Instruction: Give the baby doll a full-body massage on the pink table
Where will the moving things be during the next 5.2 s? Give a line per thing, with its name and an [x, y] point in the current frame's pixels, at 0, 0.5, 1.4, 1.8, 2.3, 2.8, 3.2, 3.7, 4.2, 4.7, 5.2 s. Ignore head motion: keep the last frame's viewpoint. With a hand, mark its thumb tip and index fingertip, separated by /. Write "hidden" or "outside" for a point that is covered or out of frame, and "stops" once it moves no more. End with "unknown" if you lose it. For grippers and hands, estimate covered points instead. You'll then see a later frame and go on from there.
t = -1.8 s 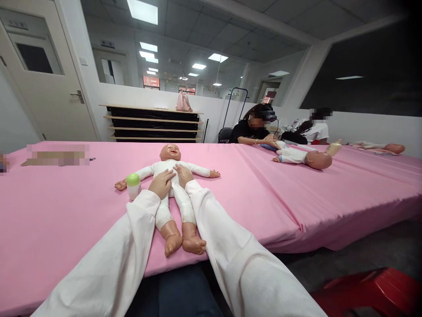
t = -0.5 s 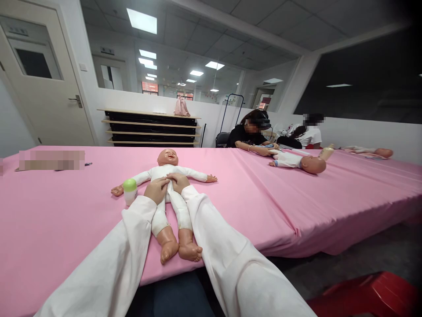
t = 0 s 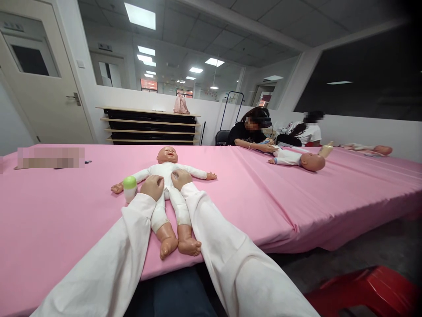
left hand: [163, 180]/[164, 179] [163, 180]/[164, 176] [167, 182]/[168, 182] [169, 182]/[173, 179] [162, 182]/[166, 181] [166, 183]/[172, 182] [164, 185]/[170, 186] [160, 183]/[166, 181] [165, 184]/[173, 180] stops

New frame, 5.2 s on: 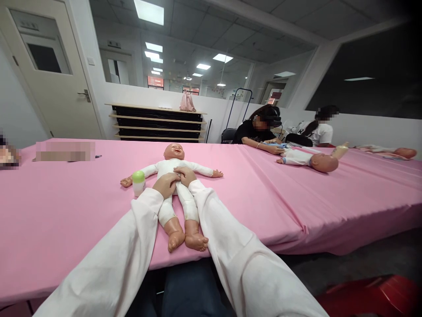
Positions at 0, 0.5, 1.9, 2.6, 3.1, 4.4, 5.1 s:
left hand: [174, 182]/[181, 180] [174, 180]/[177, 179] [171, 165]/[167, 162] [153, 173]/[148, 165] [162, 178]/[165, 170] [171, 197]/[176, 187] [171, 197]/[177, 201]
right hand: [181, 174]/[173, 172] [185, 173]/[178, 170] [182, 165]/[184, 162] [201, 170]/[202, 167] [188, 178]/[184, 172] [187, 193]/[183, 178] [188, 196]/[181, 200]

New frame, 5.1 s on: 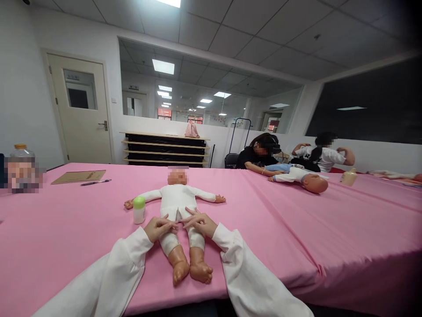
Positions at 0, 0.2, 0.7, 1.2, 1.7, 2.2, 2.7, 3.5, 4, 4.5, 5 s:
left hand: [173, 224]/[178, 228] [165, 213]/[171, 212] [170, 220]/[172, 205] [173, 225]/[178, 224] [171, 218]/[173, 208] [157, 205]/[159, 215] [164, 215]/[168, 220] [166, 218]/[170, 224] [174, 229]/[178, 217] [161, 213]/[165, 212] [168, 222]/[171, 223]
right hand: [190, 223]/[182, 228] [197, 208]/[187, 203] [191, 213]/[192, 197] [187, 226]/[180, 220] [183, 217]/[180, 202] [194, 205]/[186, 206] [190, 214]/[182, 217] [188, 219]/[192, 233] [181, 230]/[177, 211] [188, 213]/[184, 213] [184, 220]/[180, 224]

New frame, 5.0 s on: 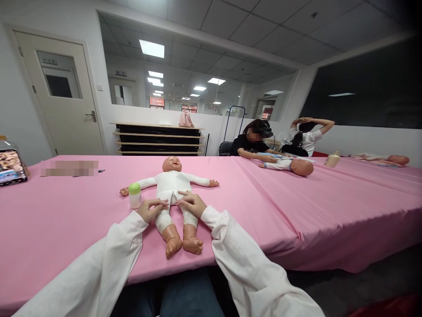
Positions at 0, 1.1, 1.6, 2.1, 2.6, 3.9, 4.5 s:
left hand: [165, 204]/[168, 205] [161, 199]/[164, 205] [161, 198]/[166, 195] [167, 206]/[171, 202] [154, 191]/[160, 198] [166, 204]/[167, 197] [155, 195]/[159, 195]
right hand: [180, 201]/[176, 205] [185, 193]/[180, 200] [183, 193]/[182, 185] [178, 207]/[174, 202] [184, 193]/[186, 180] [179, 203]/[177, 190] [182, 197]/[176, 195]

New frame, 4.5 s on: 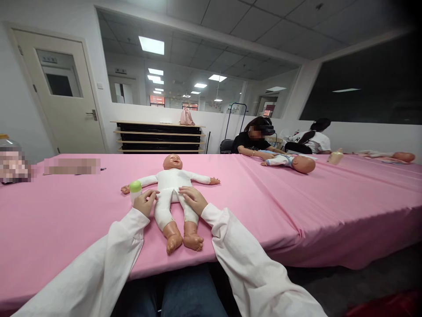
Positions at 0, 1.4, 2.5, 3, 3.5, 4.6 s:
small white bottle with green cap: [136, 193] [136, 193] [141, 191] [143, 189] [143, 189] hidden
left hand: [156, 192]/[159, 193] [170, 206]/[173, 211] [146, 187]/[137, 179] [151, 188]/[138, 179] [150, 192]/[139, 179] [149, 185]/[140, 174]
right hand: [182, 194]/[177, 193] [178, 205]/[176, 209] [164, 173]/[160, 179] [157, 180]/[153, 182] unknown

